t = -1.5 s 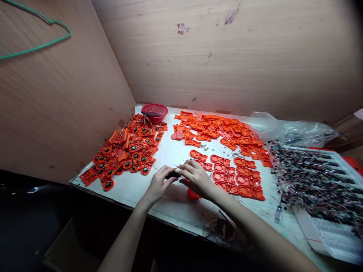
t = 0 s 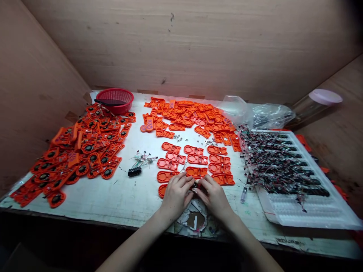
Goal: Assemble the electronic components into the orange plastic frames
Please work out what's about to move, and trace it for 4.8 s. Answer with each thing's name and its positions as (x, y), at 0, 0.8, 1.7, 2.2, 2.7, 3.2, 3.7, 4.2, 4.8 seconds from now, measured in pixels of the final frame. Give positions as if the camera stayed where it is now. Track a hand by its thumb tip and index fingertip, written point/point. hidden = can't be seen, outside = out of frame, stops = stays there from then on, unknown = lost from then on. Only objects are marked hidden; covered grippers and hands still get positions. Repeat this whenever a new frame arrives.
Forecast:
orange plastic frame: (196, 182) (199, 180) (200, 182) (202, 188) stops
left hand: (192, 192)/(197, 181) (194, 185)/(194, 184) (194, 188)/(195, 184) (199, 194)/(201, 194) (204, 192)/(206, 191) (204, 194)/(206, 194) (206, 191)/(209, 192) (204, 197)/(205, 194) (201, 195)/(203, 193)
right hand: (197, 187)/(196, 187) (207, 191)/(204, 187) (212, 198)/(209, 194) (213, 197)/(212, 198) (216, 197)/(216, 187) (213, 195)/(213, 192) (217, 196)/(218, 188) (213, 192)/(217, 200) (212, 189)/(215, 197)

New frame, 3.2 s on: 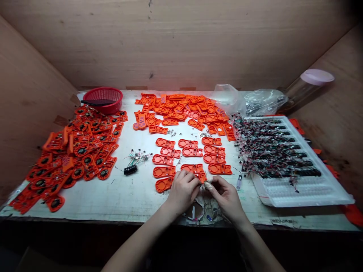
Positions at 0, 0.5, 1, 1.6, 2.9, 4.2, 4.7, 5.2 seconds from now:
left hand: (199, 186)/(201, 185) (200, 183)/(204, 183) (199, 188)/(200, 186) (196, 187)/(199, 185) (195, 187)/(198, 186) (162, 180)/(159, 170) (149, 182)/(143, 170) (201, 186)/(205, 178)
right hand: (207, 186)/(207, 183) (211, 186)/(212, 178) (208, 183)/(212, 190) (207, 180)/(210, 187) (206, 182)/(205, 182) (212, 185)/(210, 180) (205, 180)/(210, 180) (200, 182)/(212, 179)

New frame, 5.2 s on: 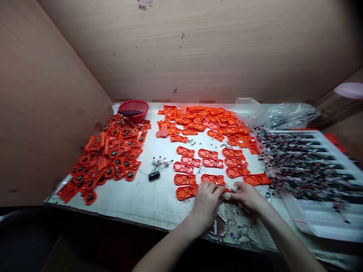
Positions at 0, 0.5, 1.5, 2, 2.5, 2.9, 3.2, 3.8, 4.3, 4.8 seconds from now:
round black component with wires: hidden hidden hidden hidden (215, 175) (184, 193) (181, 193) (181, 193) hidden hidden
left hand: (224, 197)/(227, 189) (155, 179)/(158, 171) unknown
right hand: (222, 192)/(234, 191) (216, 186)/(217, 185) unknown

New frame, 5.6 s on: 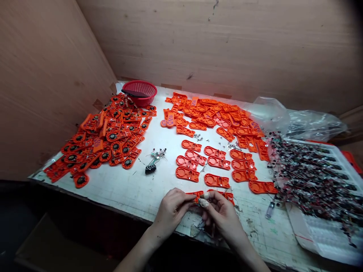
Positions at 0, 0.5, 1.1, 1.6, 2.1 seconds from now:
left hand: (192, 203)/(198, 197) (193, 203)/(198, 197) (193, 192)/(192, 193) (189, 208)/(195, 203) (188, 208)/(196, 202)
right hand: (202, 199)/(204, 201) (200, 200)/(200, 207) (205, 205)/(205, 212) (204, 204)/(204, 212) (205, 204)/(202, 207)

